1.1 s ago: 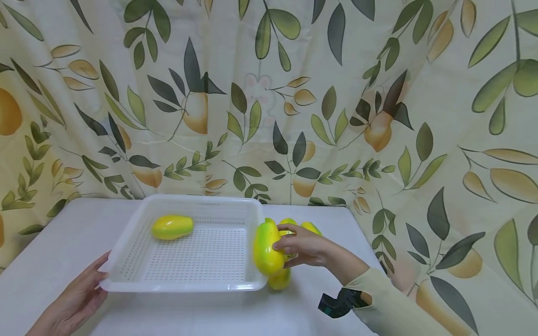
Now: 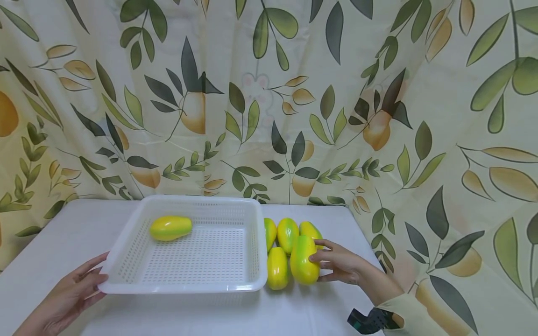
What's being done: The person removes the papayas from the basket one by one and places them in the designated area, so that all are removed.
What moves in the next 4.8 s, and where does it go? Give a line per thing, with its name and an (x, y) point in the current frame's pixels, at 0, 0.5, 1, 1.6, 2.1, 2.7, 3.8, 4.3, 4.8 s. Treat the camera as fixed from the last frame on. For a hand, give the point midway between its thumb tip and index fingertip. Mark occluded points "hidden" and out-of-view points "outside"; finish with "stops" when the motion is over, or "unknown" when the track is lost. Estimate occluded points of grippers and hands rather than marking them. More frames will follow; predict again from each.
yellow-green papaya: (304, 260) (308, 271) stops
right hand: (320, 249) (323, 260) (320, 263) (319, 264) (319, 264) (325, 254) (218, 215) (198, 217) (193, 221)

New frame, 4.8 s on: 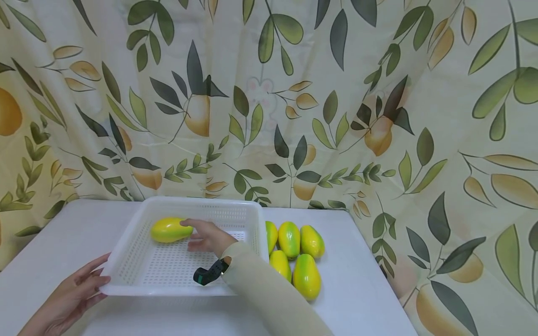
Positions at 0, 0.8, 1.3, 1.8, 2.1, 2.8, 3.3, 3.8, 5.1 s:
yellow-green papaya: (171, 230) (169, 233) (167, 235) (167, 235) (166, 235) (161, 239) (160, 241) (166, 243) (193, 246)
right hand: (195, 223) (189, 226) (183, 226) (179, 227) (178, 227) (173, 233) (173, 235) (176, 238) (206, 237)

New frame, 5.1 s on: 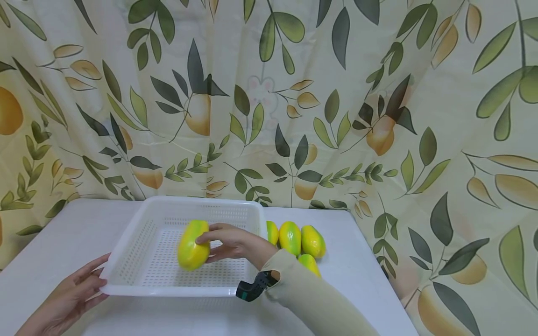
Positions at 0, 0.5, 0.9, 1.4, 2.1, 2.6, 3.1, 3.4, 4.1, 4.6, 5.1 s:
yellow-green papaya: (193, 245) (214, 247) (228, 249) (237, 249) (264, 245) (285, 248) (310, 251) (323, 255) (333, 264) (335, 270) hidden
right hand: (207, 236) (229, 238) (243, 239) (251, 238) (279, 234) (301, 237) (325, 242) (337, 246) (348, 254) (349, 261) unknown

